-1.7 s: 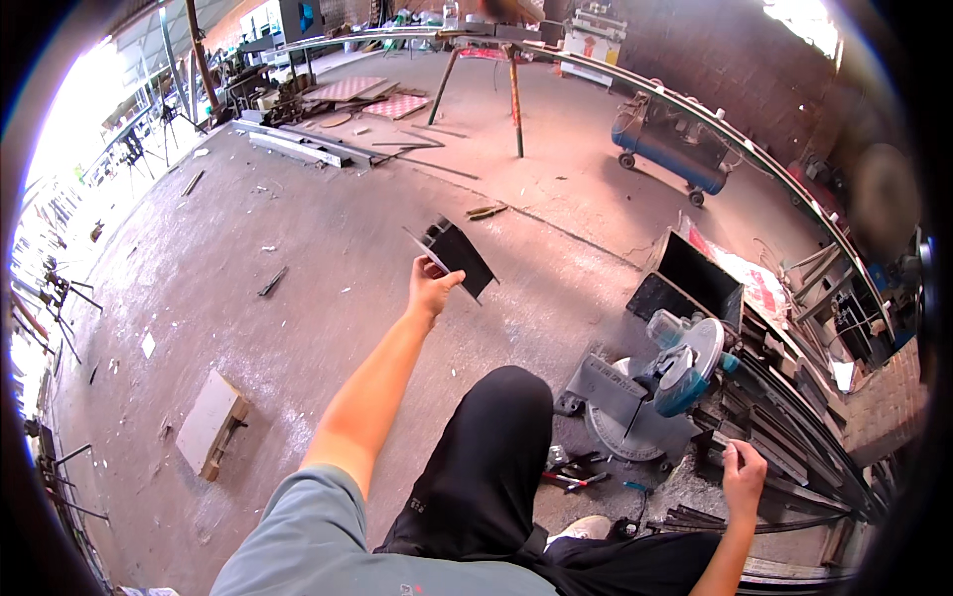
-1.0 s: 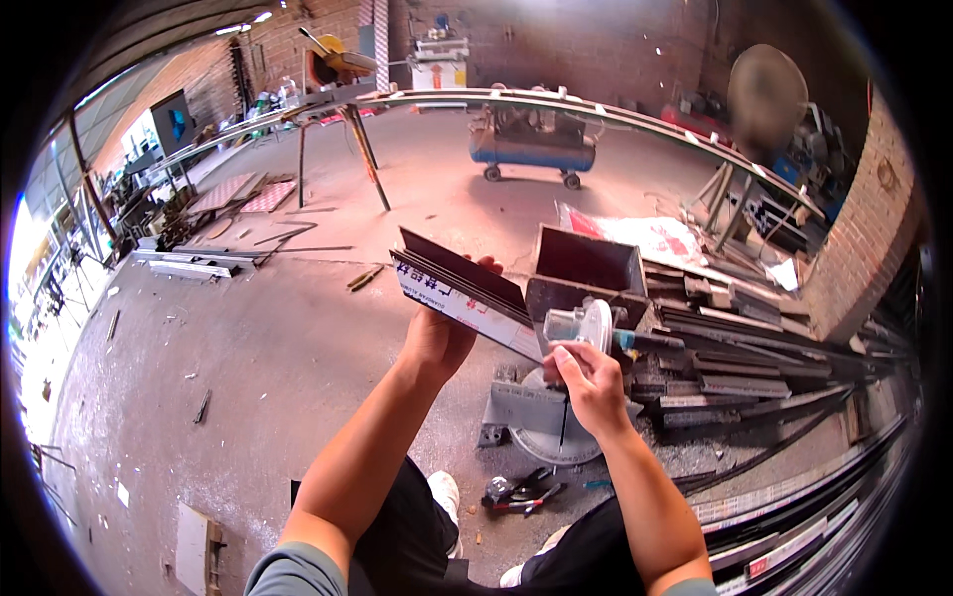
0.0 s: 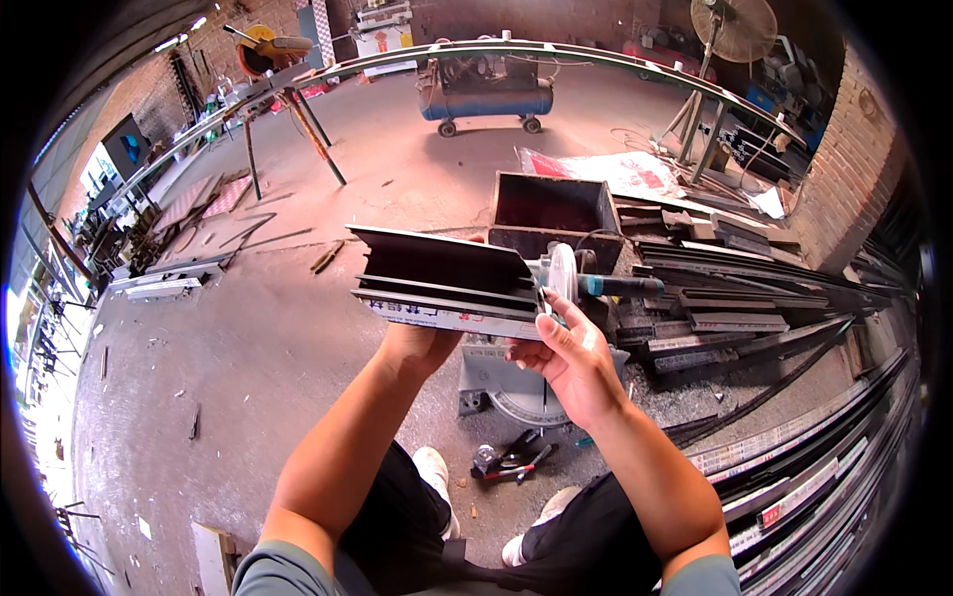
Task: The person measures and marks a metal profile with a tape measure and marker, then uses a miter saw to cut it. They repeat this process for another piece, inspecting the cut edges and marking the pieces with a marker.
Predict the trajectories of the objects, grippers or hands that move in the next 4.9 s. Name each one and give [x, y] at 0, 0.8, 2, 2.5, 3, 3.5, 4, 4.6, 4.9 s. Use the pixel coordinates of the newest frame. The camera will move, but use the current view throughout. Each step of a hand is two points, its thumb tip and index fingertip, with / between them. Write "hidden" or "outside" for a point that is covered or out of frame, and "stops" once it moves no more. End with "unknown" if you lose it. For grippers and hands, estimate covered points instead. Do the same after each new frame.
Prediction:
short mitered metal profile with white printed film: [448, 283] [478, 340] [517, 324] [531, 326] [546, 347] [497, 300] [478, 300] [493, 309] [511, 301]
teal marker pen: [585, 441] [585, 441] [585, 441] [585, 441] [585, 441] [585, 441] [585, 441] [596, 446] [612, 449]
left hand: [433, 271]/[471, 244] [469, 315]/[491, 280] [521, 316]/[516, 316] [542, 336]/[529, 314] [537, 369]/[551, 304] [485, 315]/[475, 276] [465, 310]/[458, 274] [474, 319]/[483, 281] [485, 304]/[490, 269]
right hand: [547, 313]/[535, 294] [561, 360]/[561, 333] [552, 359]/[577, 303] [561, 359]/[581, 307] [572, 368]/[577, 316] [533, 403]/[537, 400] [652, 420]/[649, 419] [614, 447]/[612, 441] [615, 456]/[613, 442]

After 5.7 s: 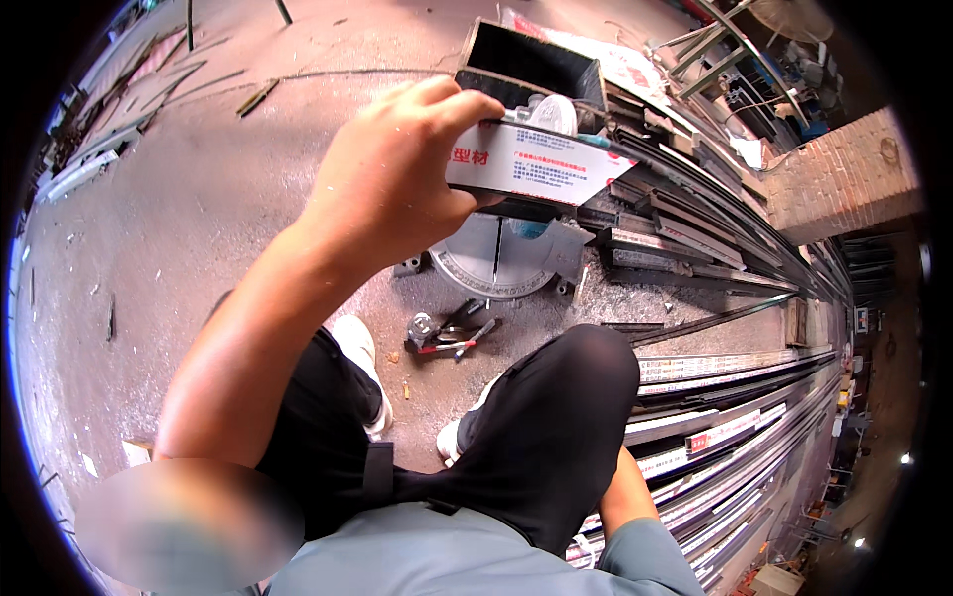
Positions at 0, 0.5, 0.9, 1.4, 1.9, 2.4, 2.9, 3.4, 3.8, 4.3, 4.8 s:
short mitered metal profile with white printed film: [518, 164] [493, 409] [456, 480] [464, 514] [424, 562] [458, 549] [466, 562] [474, 570] [478, 558] [465, 528] [467, 517]
teal marker pen: hidden hidden [716, 527] outside outside outside outside outside outside outside outside
black tape measure with green blade: [604, 374] [662, 373] [672, 446] [559, 578] outside [657, 519] [601, 553] [537, 573] [543, 573] [534, 563] [552, 560]
left hand: [476, 177]/[494, 112] [444, 423]/[434, 333] [425, 495]/[430, 442] [451, 527]/[490, 491] [432, 574]/[473, 566] [433, 556]/[448, 538] [474, 585]/[468, 524] [484, 587]/[439, 550] outside/[460, 543] [414, 547]/[486, 554] [417, 552]/[468, 550]
right hand: [550, 363]/[560, 353] [697, 359]/[667, 341] [719, 418]/[708, 389] [534, 546]/[579, 542] [463, 573]/[492, 582] [640, 493]/[670, 486] [584, 535]/[607, 533] [518, 549]/[542, 550] [523, 551]/[549, 554] [520, 543]/[548, 544] [518, 541]/[568, 534]

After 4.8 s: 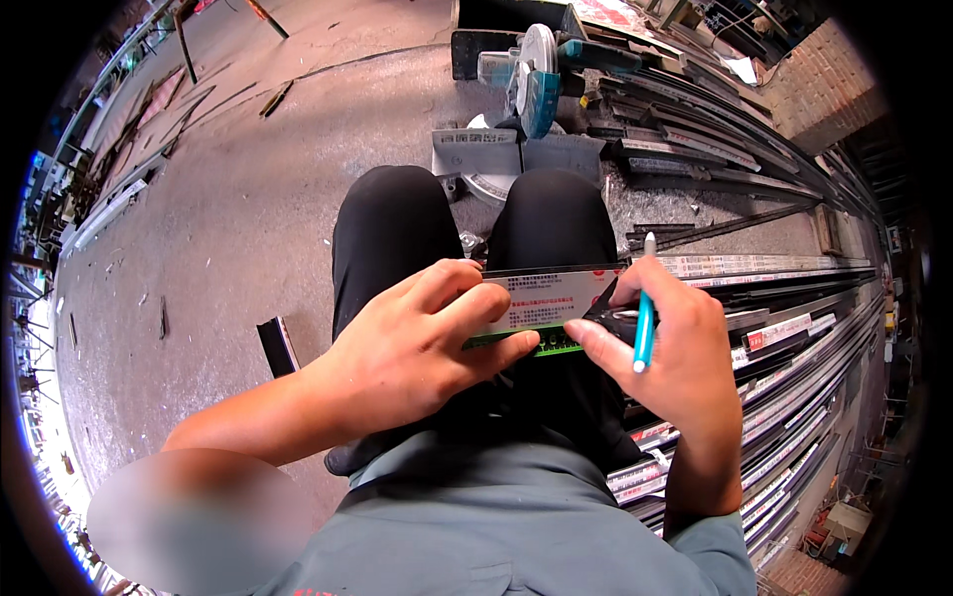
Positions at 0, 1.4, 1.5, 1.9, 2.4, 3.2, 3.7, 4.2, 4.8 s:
teal marker pen: [646, 310] [666, 298] [662, 302] [648, 307] [645, 310] [644, 314] [643, 314] [645, 321] [654, 343]
black tape measure with green blade: [621, 328] [674, 278] stops
right hand: [583, 326]/[630, 307] [583, 300]/[583, 279] [581, 305]/[581, 288] [575, 319]/[578, 310] [572, 320]/[574, 313] [573, 324]/[575, 318] [578, 323]/[576, 319] [580, 324]/[577, 319] [607, 330]/[596, 293]

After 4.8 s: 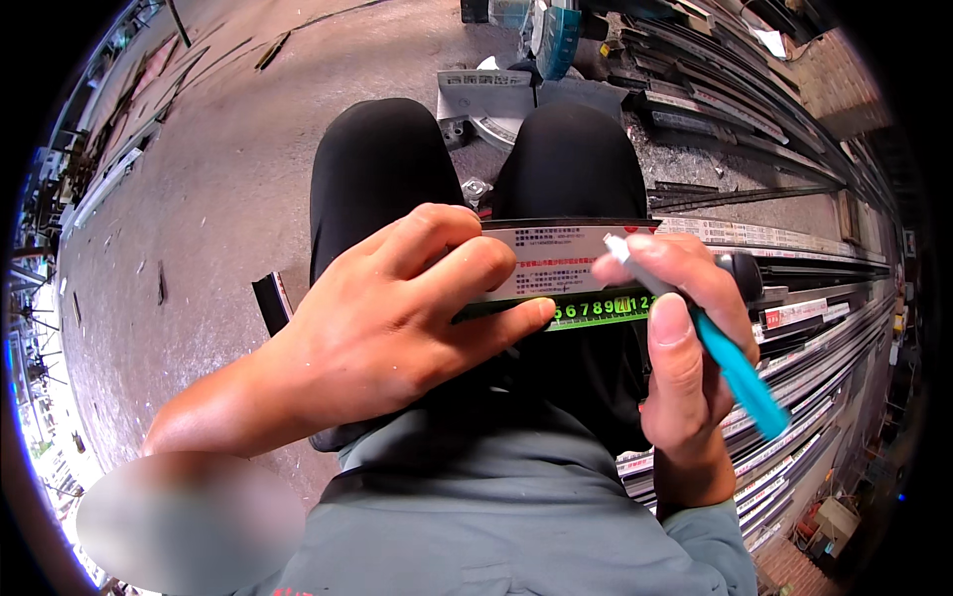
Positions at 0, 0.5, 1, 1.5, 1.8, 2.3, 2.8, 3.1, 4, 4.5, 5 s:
short mitered metal profile with white printed film: [539, 264] [537, 265] [535, 265] [533, 269] [532, 267] [521, 272] [518, 47] [545, 11] [567, 24] [518, 1] [491, 10]
teal marker pen: [703, 334] [675, 377] [742, 346] [745, 349] [737, 351] [752, 373] [751, 206] [715, 180] [587, 114] [587, 114] hidden
black tape measure with green blade: [739, 277] [739, 277] [720, 313] [724, 321] [718, 328] [732, 344] [724, 206] [700, 186] [610, 126] [610, 126] hidden
left hand: [469, 338]/[542, 315] [483, 335]/[543, 311] [476, 339]/[544, 312] [462, 344]/[552, 319] [484, 376]/[567, 291] [450, 319]/[499, 199] [441, 102]/outside [487, 50]/outside [511, 62]/outside [468, 45]/outside [432, 49]/outside
right hand: [645, 309]/[634, 260] [648, 315]/[657, 302] [670, 297]/[756, 272] [678, 300]/[745, 281] [670, 310]/[729, 291] [676, 327]/[743, 310] [710, 193]/[729, 199] [619, 222]/[634, 220] [794, 42]/[783, 36] [506, 98]/[501, 107] [506, 36]/[478, 49]

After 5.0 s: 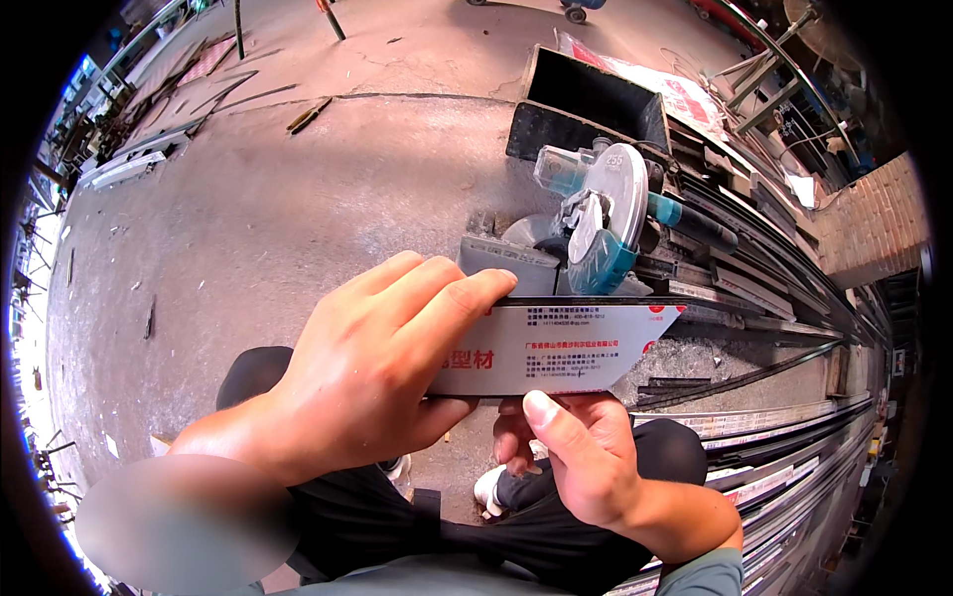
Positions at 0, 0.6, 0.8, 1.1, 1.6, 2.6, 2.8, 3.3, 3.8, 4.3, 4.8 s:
short mitered metal profile with white printed film: [533, 349] [528, 381] [521, 379] [518, 378] [520, 381] [526, 384] stops
left hand: [447, 381]/[511, 279] [439, 412]/[502, 314] [439, 410]/[500, 317] [433, 407]/[495, 314] [432, 415]/[496, 318] [448, 419]/[510, 319] stops
right hand: [534, 406]/[500, 394] [547, 436]/[497, 433] [543, 434]/[491, 436] [538, 430]/[486, 434] [538, 436]/[489, 438] [541, 432]/[496, 434] [541, 435]/[497, 435] [545, 433]/[495, 437] stops

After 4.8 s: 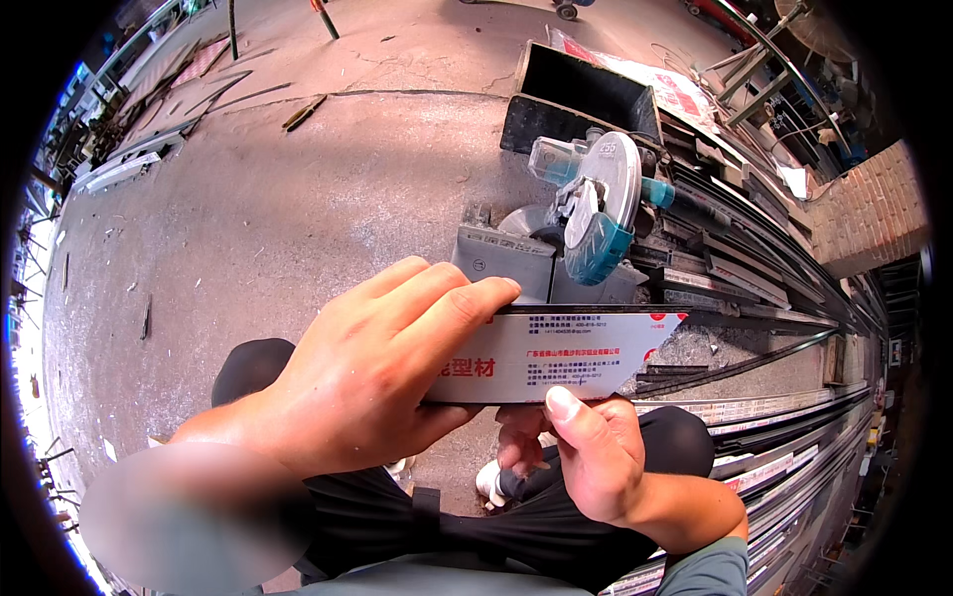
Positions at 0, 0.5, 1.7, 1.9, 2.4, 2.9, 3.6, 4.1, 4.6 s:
short mitered metal profile with white printed film: [530, 358] [527, 357] [528, 356] [528, 354] [527, 338] [530, 308] [571, 268] [537, 252] [516, 223]
left hand: [448, 396]/[517, 288] [448, 393]/[513, 288] [448, 396]/[511, 290] [446, 394]/[511, 290] [455, 376]/[512, 276] [469, 349]/[508, 257] [485, 296]/[501, 219] [461, 275]/[475, 212] [447, 251]/[455, 196]
right hand: [558, 396]/[499, 412] [563, 395]/[498, 413] [567, 392]/[497, 411] [567, 389]/[495, 409] [550, 380]/[498, 396] [567, 340]/[522, 361] [635, 296]/[583, 301] [594, 299]/[553, 320] unknown

